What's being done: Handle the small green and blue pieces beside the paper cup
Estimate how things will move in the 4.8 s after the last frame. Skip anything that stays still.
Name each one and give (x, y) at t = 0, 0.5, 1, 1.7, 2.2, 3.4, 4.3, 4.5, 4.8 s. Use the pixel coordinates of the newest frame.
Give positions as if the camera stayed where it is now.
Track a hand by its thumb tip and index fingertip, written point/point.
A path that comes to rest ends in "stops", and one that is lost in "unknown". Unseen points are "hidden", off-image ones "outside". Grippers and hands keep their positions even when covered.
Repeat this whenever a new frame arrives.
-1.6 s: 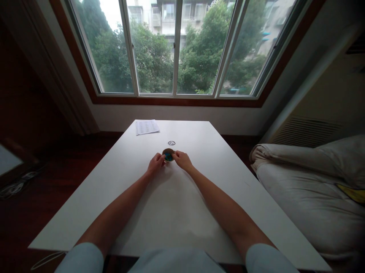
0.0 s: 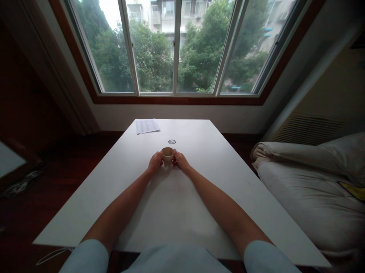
brown paper cup: (167, 156) (166, 156) (165, 156) (165, 155) (160, 153) (154, 145) stops
left hand: (162, 152)/(163, 159) (159, 152)/(160, 158) (154, 151)/(157, 150) (160, 152)/(159, 147) (164, 158)/(157, 149) (161, 160)/(161, 157) (169, 167)/(169, 159) stops

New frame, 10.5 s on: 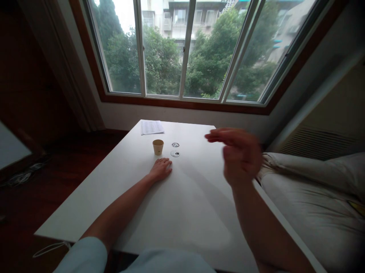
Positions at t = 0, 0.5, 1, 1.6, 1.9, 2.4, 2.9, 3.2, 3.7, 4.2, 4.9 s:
right hand: (209, 148)/(203, 137) (181, 169)/(179, 163) stops

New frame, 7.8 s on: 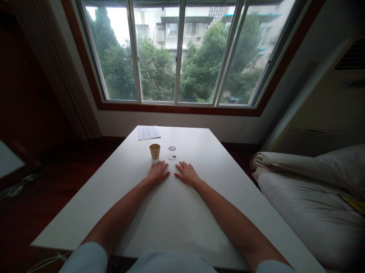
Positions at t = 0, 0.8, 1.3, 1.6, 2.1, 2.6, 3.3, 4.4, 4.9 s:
brown paper cup: (155, 152) (155, 152) (155, 152) (155, 152) (155, 152) (155, 151) (170, 159) (173, 168) (173, 170)
left hand: (169, 173)/(168, 165) (169, 172)/(168, 165) (171, 172)/(169, 164) (171, 174)/(169, 164) (167, 168)/(168, 165) (156, 160)/(158, 158) (168, 166)/(170, 167) (165, 161)/(168, 158) (168, 163)/(172, 164)

